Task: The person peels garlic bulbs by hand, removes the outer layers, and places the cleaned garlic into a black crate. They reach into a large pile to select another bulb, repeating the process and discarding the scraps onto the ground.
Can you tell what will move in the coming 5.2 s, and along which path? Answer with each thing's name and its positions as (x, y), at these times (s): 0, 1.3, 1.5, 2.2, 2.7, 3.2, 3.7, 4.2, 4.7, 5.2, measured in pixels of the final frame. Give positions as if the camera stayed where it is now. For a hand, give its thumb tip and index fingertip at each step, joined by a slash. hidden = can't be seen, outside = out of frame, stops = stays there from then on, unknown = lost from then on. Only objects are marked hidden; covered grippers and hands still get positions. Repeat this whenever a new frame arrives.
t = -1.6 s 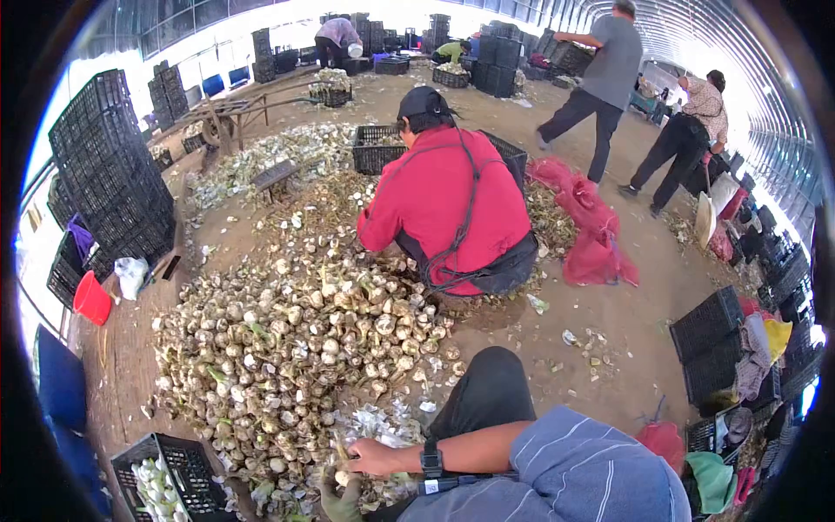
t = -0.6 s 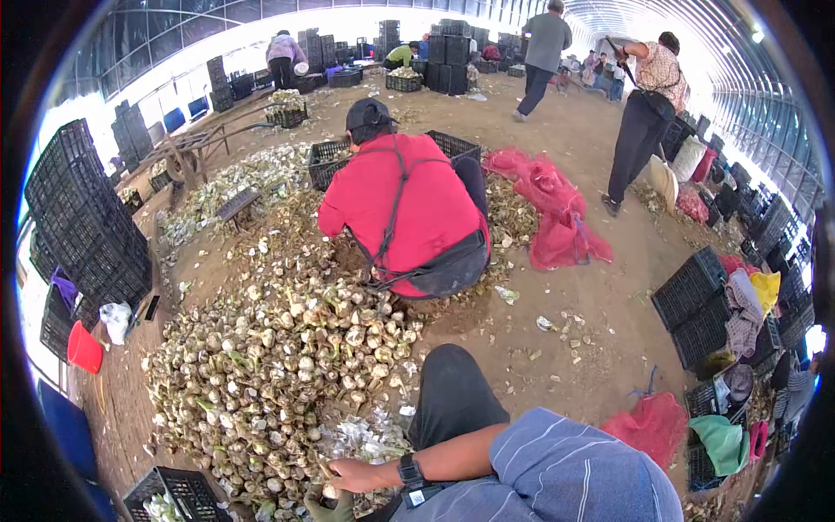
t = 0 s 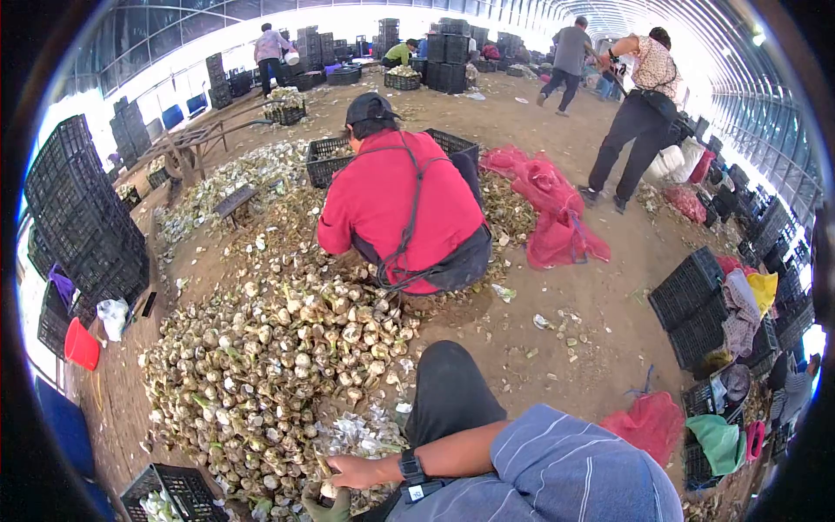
garlic bulb: (329, 489) (319, 497) (318, 504) (343, 498) (335, 502) (325, 500) (326, 501) (324, 503) (334, 501) (340, 500)
left hand: (341, 487)/(318, 483) (320, 502)/(317, 488) (315, 507)/(312, 490) (342, 503)/(341, 487) (336, 505)/(329, 488) (338, 503)/(327, 487) (332, 505)/(325, 489) (330, 504)/(325, 493) (339, 504)/(330, 491) (349, 502)/(339, 491)
right hand: (329, 478)/(336, 473) (329, 495)/(323, 486) (328, 500)/(321, 492) (349, 488)/(343, 479) (327, 433)/(323, 434) (331, 498)/(323, 490) (334, 492)/(331, 487) (332, 499)/(325, 491) (330, 468)/(328, 459) (345, 495)/(345, 490)

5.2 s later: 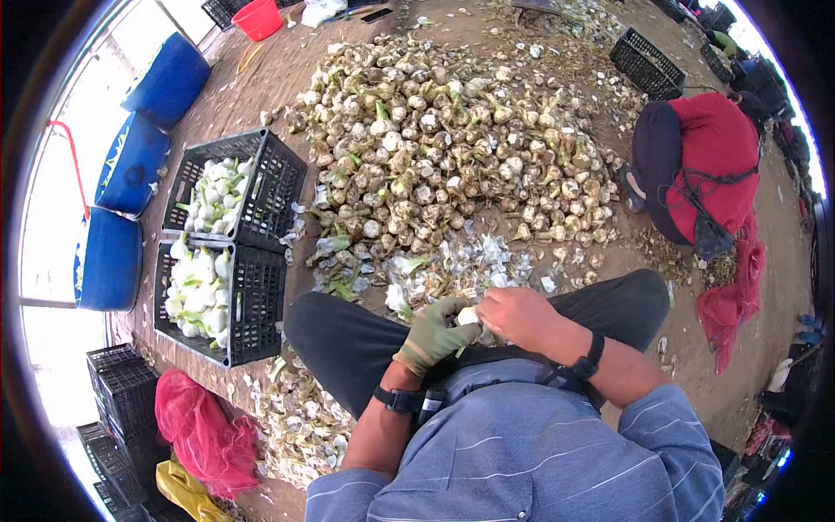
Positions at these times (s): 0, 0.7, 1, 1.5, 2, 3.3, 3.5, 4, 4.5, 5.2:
garlic bulb: (470, 318) (469, 312) (457, 310) (350, 268) hidden hidden hidden hidden hidden hidden
garlic bulb: hidden hidden hidden hidden hidden (485, 258) (479, 279) (471, 292) (475, 298) (469, 300)
left hand: (478, 328)/(472, 307) (472, 325)/(464, 285) (463, 326)/(457, 288) (339, 269)/(345, 248) (332, 179)/(343, 175) (498, 272)/(480, 246) (492, 296)/(475, 266) (483, 310)/(470, 277) (482, 312)/(470, 279) (481, 314)/(477, 284)
right hand: (486, 320)/(491, 315) (482, 300)/(482, 295) (466, 300)/(469, 300) (479, 274)/(469, 264) (510, 277)/(510, 274) (496, 252)/(494, 251) (486, 275)/(485, 267) (478, 285)/(477, 264) (486, 292)/(481, 276) (481, 304)/(482, 268)

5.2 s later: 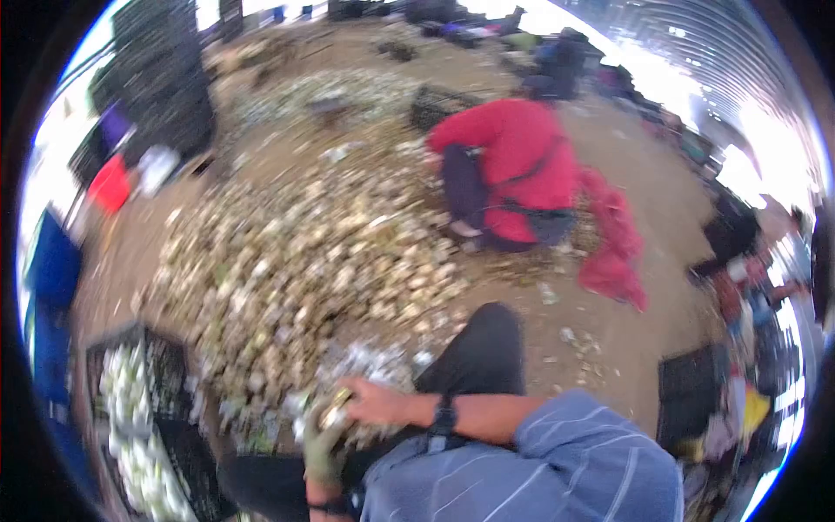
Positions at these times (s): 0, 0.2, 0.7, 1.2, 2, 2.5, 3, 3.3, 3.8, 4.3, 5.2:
garlic bulb: (334, 412) (337, 407) (337, 411) (341, 410) (317, 437) (323, 426) (333, 426) (332, 417) (317, 405) (320, 412) (315, 418)
left hand: (345, 419)/(333, 398) (338, 413)/(324, 396) (318, 413)/(335, 406) (314, 409)/(334, 400) (310, 435)/(324, 419) (320, 420)/(330, 416) (327, 424)/(338, 429) (315, 411)/(326, 404) (314, 415)/(308, 393) (315, 419)/(307, 398) (301, 419)/(308, 404)
right hand: (345, 411)/(335, 383) (335, 410)/(337, 377) (347, 421)/(335, 399) (349, 411)/(340, 397) (358, 363)/(351, 352) (334, 424)/(336, 416) (343, 410)/(344, 406) (339, 411)/(338, 406) (327, 405)/(331, 403) (332, 406)/(329, 395) (337, 407)/(329, 401)

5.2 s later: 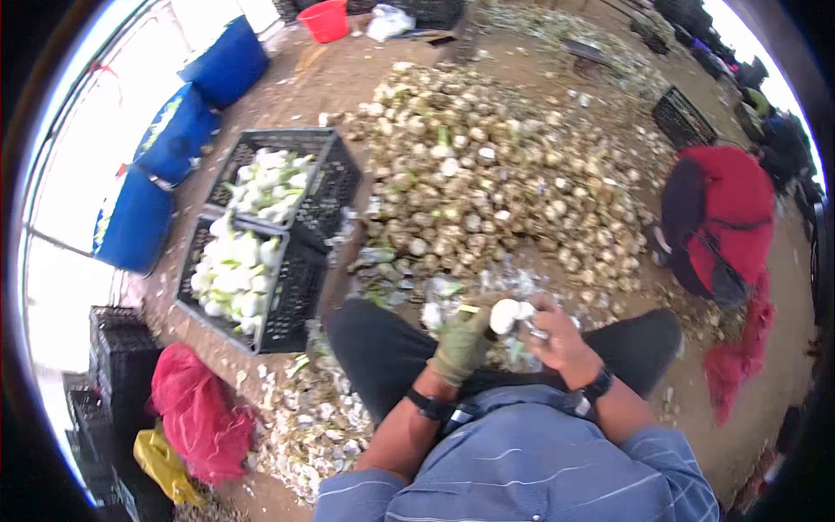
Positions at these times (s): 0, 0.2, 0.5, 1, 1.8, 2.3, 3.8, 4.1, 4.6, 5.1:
garlic bulb: (504, 316) (499, 313) (438, 270) hidden hidden hidden hidden hidden hidden hidden
garlic bulb: hidden hidden hidden hidden hidden (509, 252) (517, 309) (534, 307) (535, 302) (529, 320)
left hand: (491, 309)/(504, 299) (483, 301)/(499, 299) (412, 257)/(429, 254) (403, 192)/(419, 192) (459, 210)/(456, 207) (518, 263)/(506, 238) (526, 324)/(522, 288) (544, 321)/(539, 293) (521, 305)/(524, 303) (542, 329)/(535, 307)
right hand: (534, 319)/(529, 309) (530, 339)/(522, 332) (528, 303)/(515, 297) (535, 302)/(538, 300) (486, 268)/(489, 262) (525, 252)/(518, 246) (531, 309)/(526, 285) (543, 306)/(538, 286) (549, 308)/(540, 293) (532, 333)/(528, 334)

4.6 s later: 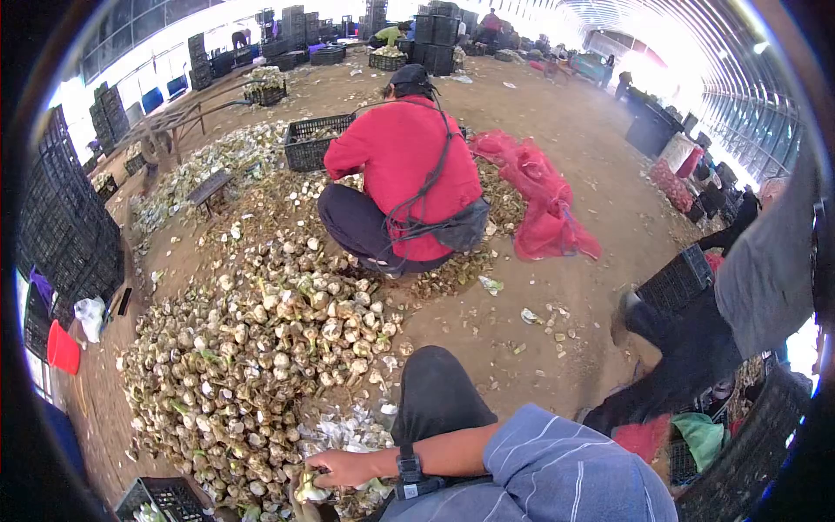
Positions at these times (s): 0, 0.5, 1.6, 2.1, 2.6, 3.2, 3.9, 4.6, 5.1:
garlic bulb: (311, 487) (315, 509) (312, 514) (309, 520) outside (306, 515) outside stops
left hand: (304, 503)/(311, 489) (322, 513)/(310, 495) (297, 507)/(305, 497) (314, 518)/(304, 512) outside/(305, 512) (308, 513)/(308, 500) outside/(316, 508) outside/(302, 510) outside/(288, 511)
right hand: (317, 486)/(308, 476) (328, 512)/(333, 508) outside/(317, 515) (326, 516)/(315, 506) (329, 471)/(314, 451) (318, 512)/(312, 503) outside/(308, 512) (306, 482)/(305, 477) (309, 513)/(307, 505)

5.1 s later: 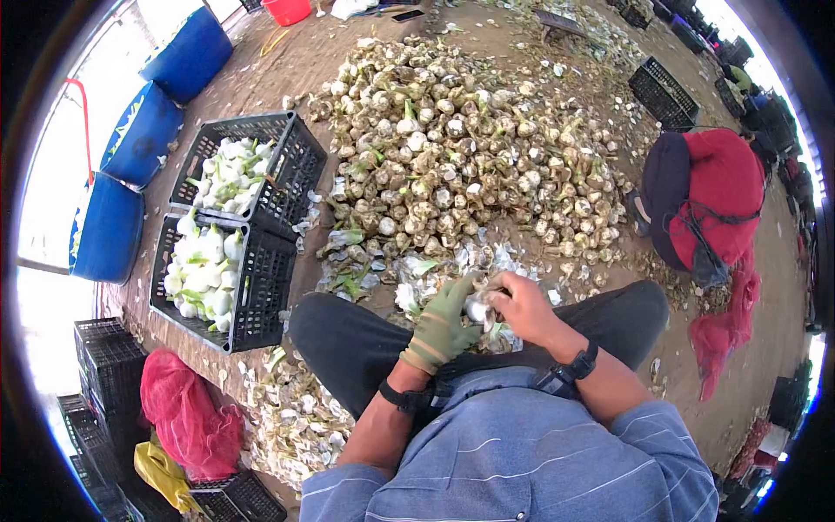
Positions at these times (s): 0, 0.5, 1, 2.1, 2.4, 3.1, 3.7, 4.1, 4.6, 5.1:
garlic bulb: (479, 308) (447, 287) (174, 274) hidden hidden hidden hidden hidden hidden hidden
garlic bulb: hidden hidden hidden hidden hidden (480, 260) (518, 283) (512, 293) (524, 293) (522, 297)
left hand: (478, 322)/(473, 274) (450, 282)/(450, 274) (164, 262)/(186, 248) (426, 193)/(411, 180) (431, 192)/(418, 190) (464, 298)/(452, 256) (510, 312)/(512, 271) (522, 324)/(516, 282) stops
right hand: (490, 296)/(491, 288) (516, 275)/(508, 266) (481, 290)/(489, 287) (470, 210)/(474, 200) (472, 204)/(472, 199) (482, 257)/(477, 244) (511, 287)/(506, 276) (511, 293)/(508, 281) (522, 297)/(517, 288) (524, 301)/(522, 295)

